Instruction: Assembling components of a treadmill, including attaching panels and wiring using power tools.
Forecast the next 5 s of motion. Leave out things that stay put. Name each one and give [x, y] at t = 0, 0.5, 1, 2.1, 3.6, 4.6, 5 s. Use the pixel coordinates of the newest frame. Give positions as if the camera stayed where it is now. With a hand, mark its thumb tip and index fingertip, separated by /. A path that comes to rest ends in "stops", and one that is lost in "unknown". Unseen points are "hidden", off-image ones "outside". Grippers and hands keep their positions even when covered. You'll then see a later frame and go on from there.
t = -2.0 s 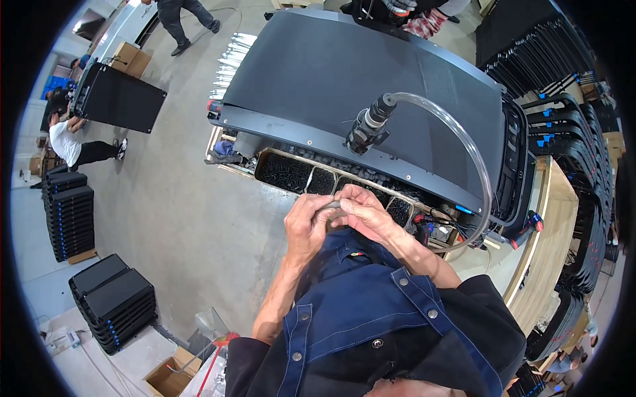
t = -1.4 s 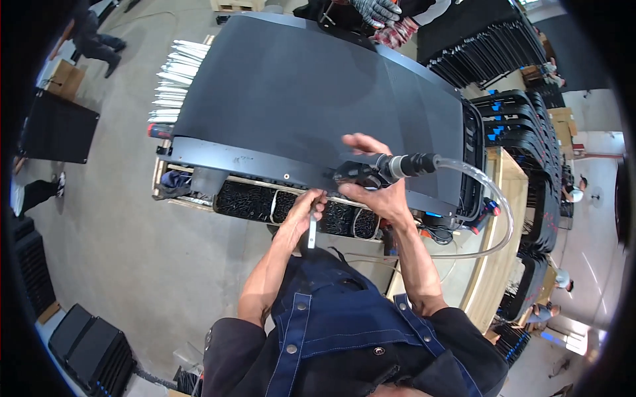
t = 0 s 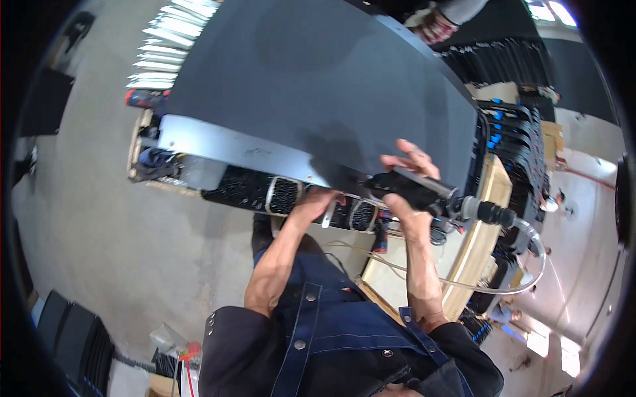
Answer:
black pneumatic screwdriver: [415, 193] [401, 197] [446, 270] [435, 233] [435, 233] hidden hidden
flat metal wrench: [329, 213] [258, 188] [246, 196] stops
orange pneumatic screwdriver: hidden hidden hidden [435, 231] [447, 282] [469, 277] [483, 265]
left hand: [342, 187]/[343, 187] [250, 183]/[253, 178] [329, 179]/[332, 173] [315, 171]/[317, 188] [317, 205]/[320, 201] [403, 251]/[405, 251] [429, 236]/[430, 235]
right hand: [388, 198]/[416, 154] [374, 179]/[403, 158] [463, 263]/[458, 255] [440, 250]/[436, 250] [457, 289]/[450, 281] [470, 275]/[477, 259] [481, 262]/[489, 252]

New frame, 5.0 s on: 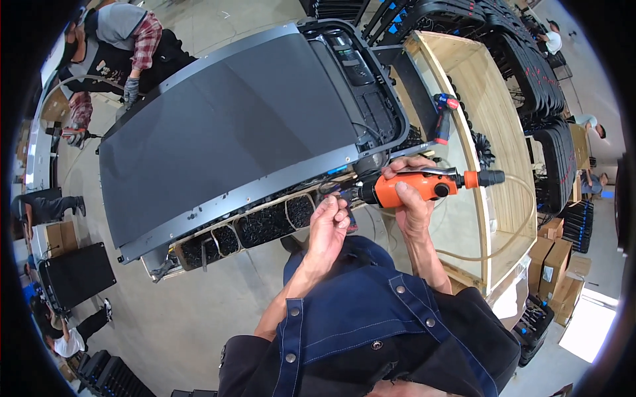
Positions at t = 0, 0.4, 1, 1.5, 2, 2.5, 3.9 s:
orange pneumatic screwdriver: [415, 187] [393, 143] [374, 138] [387, 142] [394, 152] [397, 144] [372, 149]
left hand: [331, 197]/[337, 194] [345, 160]/[353, 167] [332, 206]/[330, 211] [317, 220]/[320, 221] [311, 224]/[316, 230] [318, 225]/[323, 230] [313, 206]/[326, 205]
right hand: [399, 187]/[414, 160] [361, 151]/[369, 124] [347, 152]/[346, 134] [351, 154]/[358, 126] [360, 155]/[374, 129] [368, 146]/[380, 123] [345, 157]/[350, 133]

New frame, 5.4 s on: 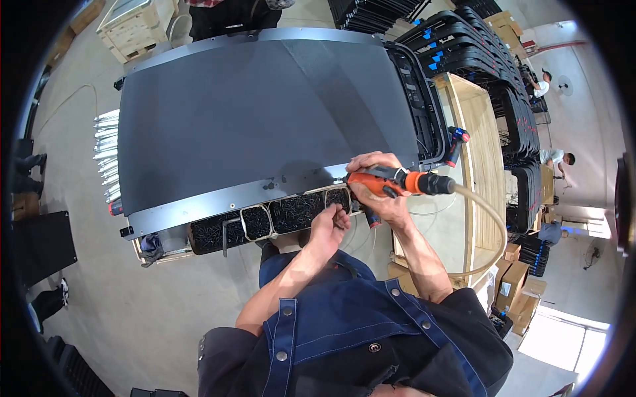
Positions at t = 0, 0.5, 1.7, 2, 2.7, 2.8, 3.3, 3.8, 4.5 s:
orange pneumatic screwdriver: [388, 182] [376, 173] [363, 191] [325, 214] [237, 216] [238, 214] [226, 199] [234, 220] [130, 250]
left hand: [333, 200]/[339, 205] [322, 222]/[327, 215] [282, 228]/[278, 220] [257, 229]/[262, 223] [247, 229]/[258, 222] [245, 236]/[256, 227] [227, 243]/[238, 237] [199, 244]/[206, 236] [154, 229]/[160, 226]
right hand: [353, 183]/[362, 163] [344, 181]/[350, 159] [351, 189]/[353, 162] [304, 216]/[317, 181] [213, 219]/[206, 203] [213, 215]/[208, 200] [211, 213]/[203, 189] [222, 230]/[222, 180] [125, 258]/[115, 230]

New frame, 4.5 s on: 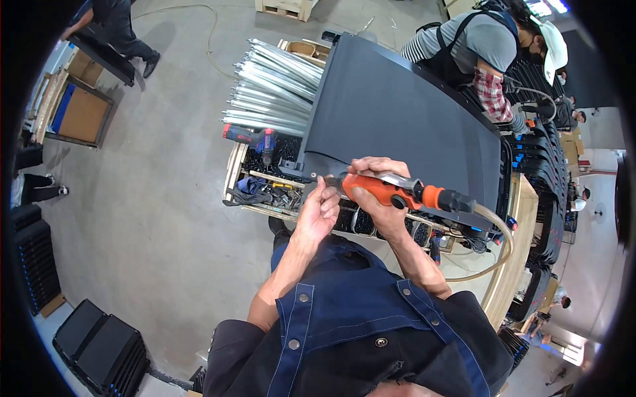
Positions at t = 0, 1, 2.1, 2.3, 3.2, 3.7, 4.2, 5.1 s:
orange pneumatic screwdriver: [386, 191] [348, 154] [330, 145] [334, 146] [461, 262] [467, 260] [457, 245] hidden
left hand: [319, 179]/[330, 180] [302, 196]/[316, 205] [296, 192]/[308, 198] [293, 194]/[304, 200] [355, 238]/[359, 229] [376, 227]/[372, 223] [406, 248]/[400, 246] [490, 280]/[481, 279]
right hand: [356, 192]/[377, 165] [320, 158]/[334, 130] [308, 161]/[307, 136] [309, 164]/[307, 141] [451, 253]/[457, 253] [464, 256]/[468, 257] [452, 248]/[452, 246] [440, 281]/[438, 285]

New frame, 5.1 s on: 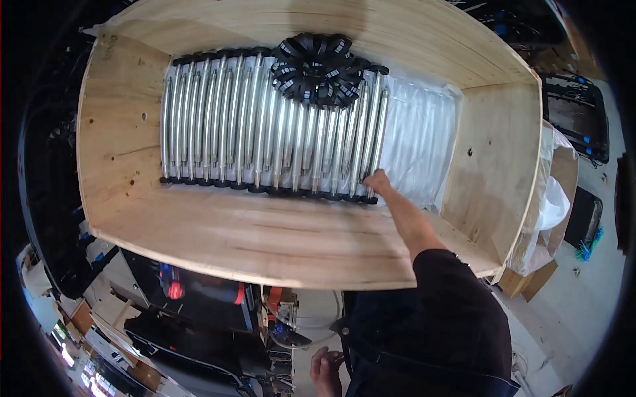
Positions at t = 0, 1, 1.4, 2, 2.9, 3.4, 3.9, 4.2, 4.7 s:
steel roller with black pulley: [378, 137] outside outside outside outside outside outside outside outside
black rubber drive belt: hidden hidden hidden [184, 259] outside outside outside outside outside
left hand: [321, 360]/[323, 347] outside outside outside outside outside outside outside outside/[261, 393]
right hand: [365, 179]/[374, 177] outside [199, 281]/[203, 275] [198, 269]/[195, 263] outside outside outside outside outside

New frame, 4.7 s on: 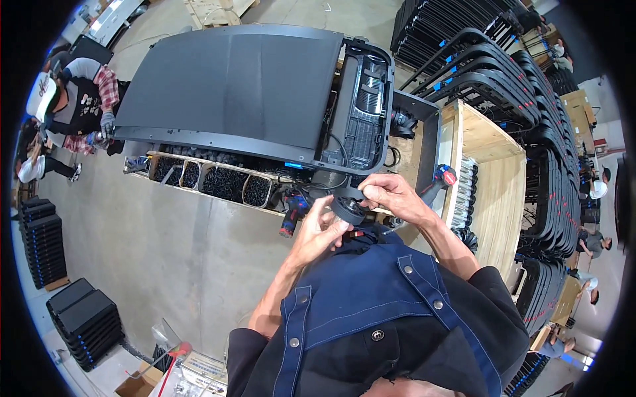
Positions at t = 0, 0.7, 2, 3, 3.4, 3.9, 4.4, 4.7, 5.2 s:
steel roller with black pulley: [347, 212] [346, 162] hidden [330, 157] [331, 160] hidden hidden hidden hidden
black rubber drive belt: [349, 195] [361, 160] hidden hidden hidden hidden hidden hidden hidden
long black bolt: hidden hidden hidden hidden hidden hidden hidden [374, 189] [359, 169]
left hand: [347, 224]/[335, 197] [350, 171]/[338, 154] [279, 124]/[275, 123] [329, 171]/[324, 170] [334, 165]/[329, 167] [323, 170]/[313, 168] [325, 169]/[315, 169] [326, 171]/[317, 166] [329, 157]/[339, 155]
right hand: [365, 189]/[360, 196] [351, 186]/[362, 153] [298, 23]/[306, 35] [359, 42]/[367, 53] [361, 42]/[368, 53] [359, 37]/[362, 48] [375, 196]/[374, 195] [379, 197]/[377, 193] [370, 172]/[371, 172]

